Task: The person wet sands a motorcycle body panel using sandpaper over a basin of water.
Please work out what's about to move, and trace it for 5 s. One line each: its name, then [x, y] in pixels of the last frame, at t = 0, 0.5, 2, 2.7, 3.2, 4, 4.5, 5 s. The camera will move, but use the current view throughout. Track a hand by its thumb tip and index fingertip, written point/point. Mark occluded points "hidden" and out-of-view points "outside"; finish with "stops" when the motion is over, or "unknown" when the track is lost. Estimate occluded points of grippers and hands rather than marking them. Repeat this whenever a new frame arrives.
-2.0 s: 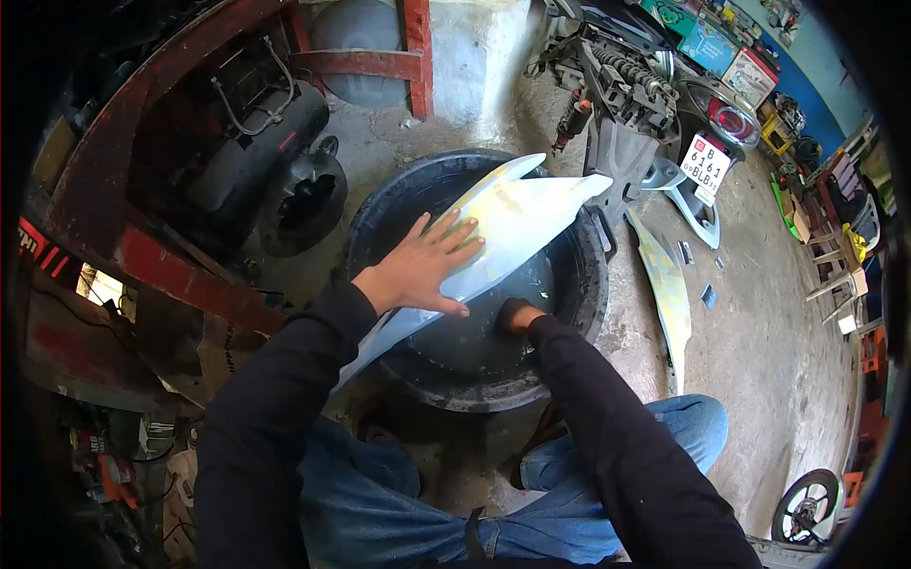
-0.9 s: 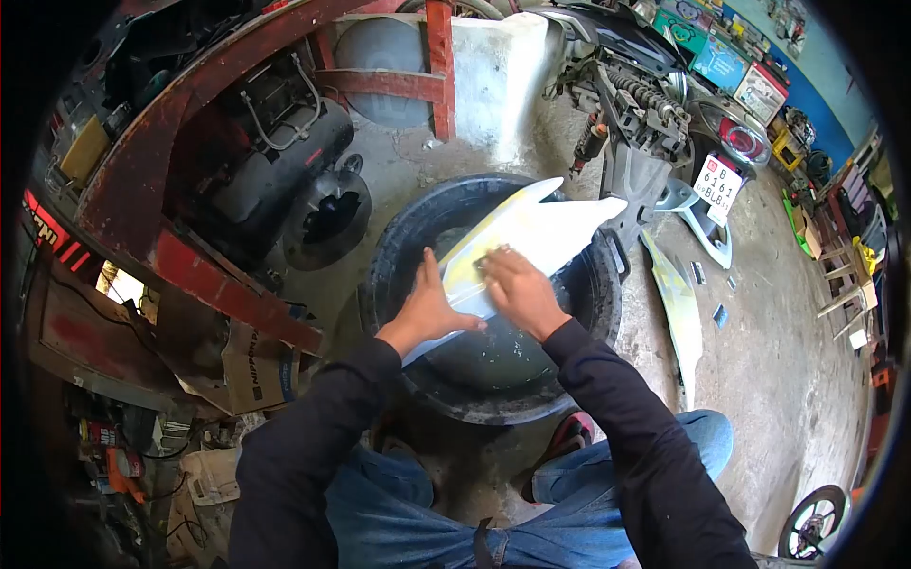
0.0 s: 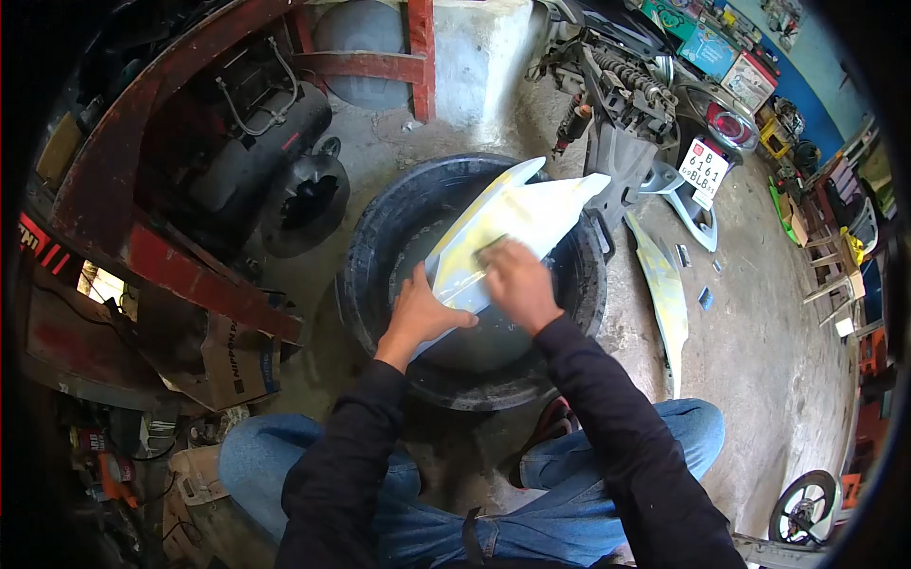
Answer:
small dark sandpaper piece: [491, 250] [458, 271] [507, 250] [480, 260] [478, 249] [461, 253] [472, 246] [470, 260]
right hand: [492, 266]/[488, 250] [458, 290]/[450, 275] [502, 265]/[502, 251] [474, 290]/[468, 273] [477, 267]/[473, 246] [462, 267]/[457, 249] [473, 263]/[469, 242] [473, 278]/[468, 255]

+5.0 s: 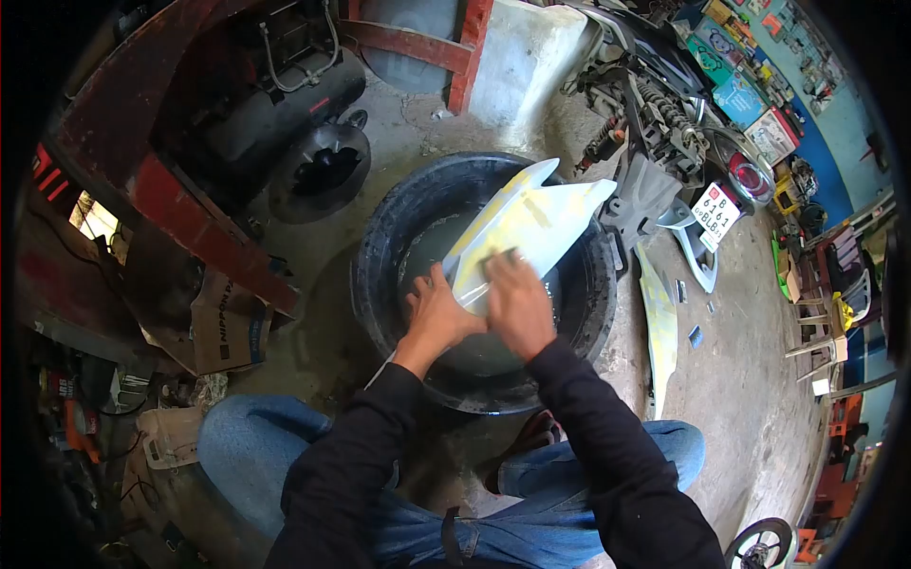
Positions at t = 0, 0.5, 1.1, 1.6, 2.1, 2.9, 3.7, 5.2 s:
white and yellow motorcycle body panel: [501, 245] [505, 247] [505, 259] [504, 259] [502, 275] [503, 264] [504, 259] hidden
small dark sandpaper piece: [498, 262] [482, 270] [505, 268] [495, 284] [529, 235] [518, 268] [511, 267] [536, 248]
left hand: [485, 326]/[432, 262] [487, 309]/[432, 257] [470, 282]/[470, 279] [459, 241]/[479, 253] [471, 246]/[480, 257] stops
right hand: [498, 280]/[496, 255] [479, 292]/[475, 265] [498, 295]/[496, 268] [483, 302]/[486, 275] [538, 235]/[526, 225] [512, 298]/[508, 275] [509, 297]/[500, 276] [528, 269]/[528, 249]

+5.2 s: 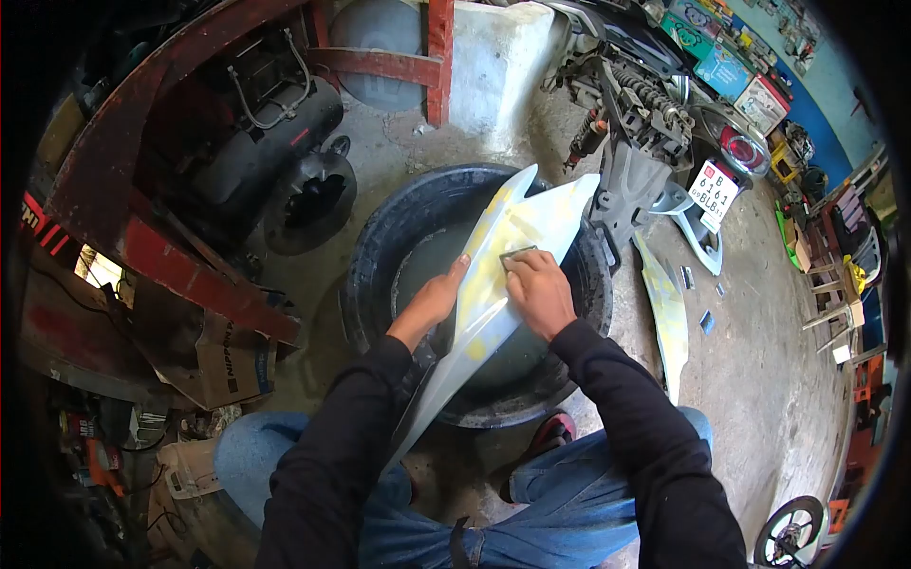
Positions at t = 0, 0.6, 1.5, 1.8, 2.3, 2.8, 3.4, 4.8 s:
small dark sandpaper piece: [518, 257] [502, 273] [478, 284] [480, 276] [478, 280] [480, 283] [479, 283] [491, 290]
right hand: [512, 280]/[510, 260] [497, 301]/[489, 282] [476, 324]/[464, 311] [488, 302]/[476, 283] [477, 310]/[463, 291] [479, 320]/[467, 300] [476, 324]/[465, 303] [494, 317]/[486, 299]

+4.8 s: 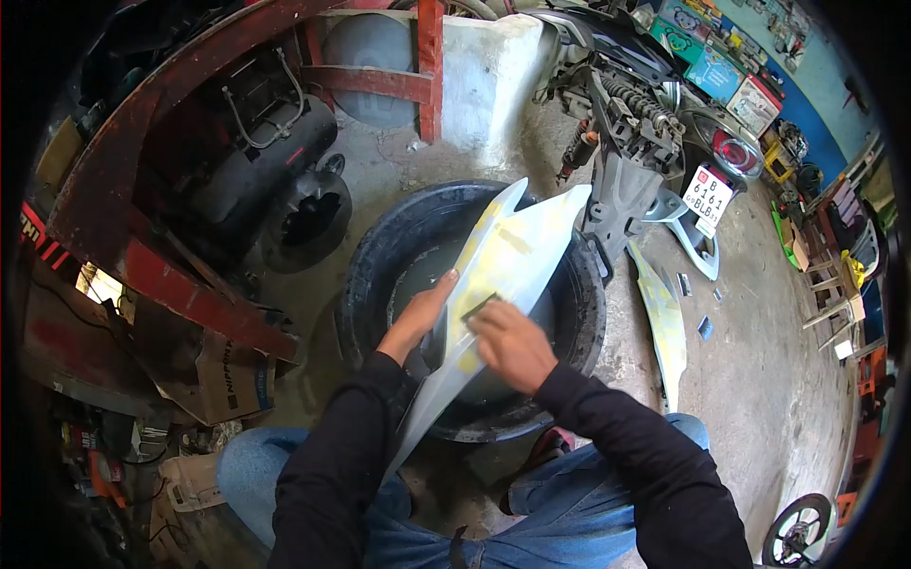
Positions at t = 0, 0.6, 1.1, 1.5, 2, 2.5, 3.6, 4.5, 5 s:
small dark sandpaper piece: [481, 307] [502, 284] [494, 297] [516, 288] [515, 286] [499, 302] [487, 312] [510, 293] [472, 325]
right hand: [484, 333]/[477, 316] [492, 314]/[489, 294] [496, 328]/[490, 313] [511, 310]/[511, 301] [512, 300]/[510, 289] [499, 325]/[496, 312] [484, 336]/[486, 328] [506, 312]/[511, 306] [472, 346]/[472, 336]

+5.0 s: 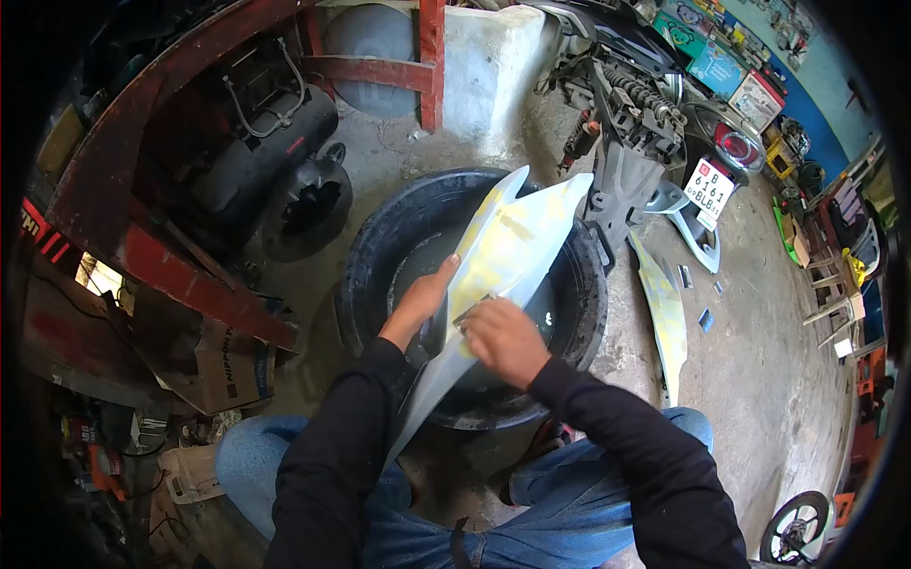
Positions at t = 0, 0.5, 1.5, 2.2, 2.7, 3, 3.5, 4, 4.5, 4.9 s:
white and yellow motorcycle body panel: [484, 276] [484, 276] [474, 259] [466, 270] [471, 273] stops
small dark sandpaper piece: [474, 310] [538, 263] [506, 308] [472, 290] [498, 273] [499, 267] [505, 258] [492, 267] [478, 281] [506, 257]
left hand: [451, 251]/[453, 282] [452, 252]/[451, 274] [464, 271]/[430, 246] [453, 254]/[429, 252] [462, 268]/[429, 254] [458, 263]/[428, 253] stops
right hand: [474, 332]/[473, 322] [540, 262]/[542, 262] [504, 291]/[494, 290] [483, 318]/[462, 299] [499, 293]/[494, 277] [498, 297]/[488, 276] [507, 282]/[501, 261] [500, 297]/[488, 274] [487, 310]/[474, 290] [505, 281]/[499, 262]

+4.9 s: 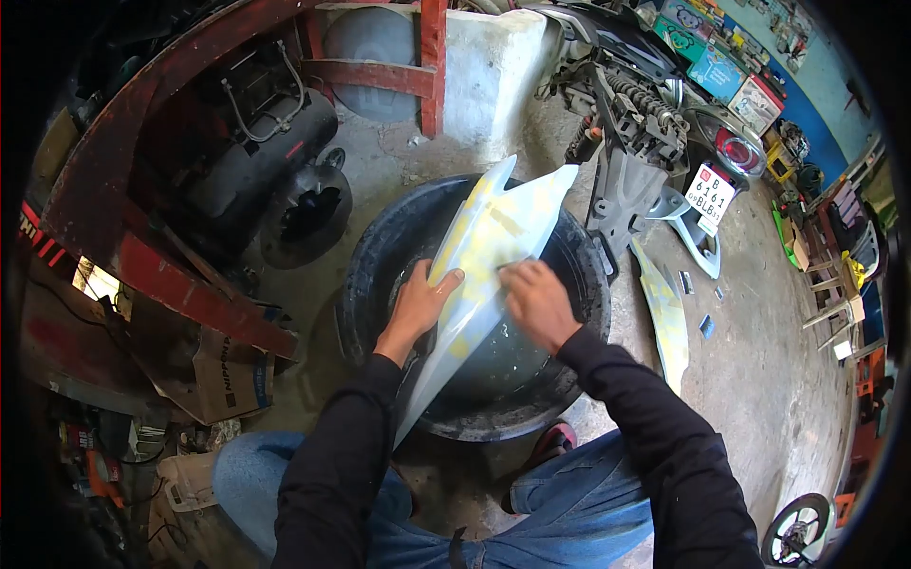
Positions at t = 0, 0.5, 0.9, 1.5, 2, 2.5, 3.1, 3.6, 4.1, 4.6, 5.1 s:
small dark sandpaper piece: [510, 267] [500, 275] [495, 281] [477, 297] [500, 271] [507, 264] [503, 269] [505, 271] [484, 295] [474, 306] [504, 271]
right hand: [509, 292]/[503, 273] [504, 298]/[494, 281] [499, 302]/[491, 287] [479, 326]/[471, 313] [504, 292]/[495, 274] [506, 282]/[502, 269] [499, 298]/[493, 283] [507, 289]/[504, 278] [492, 313]/[483, 302] [480, 334]/[471, 321] [502, 290]/[501, 277]

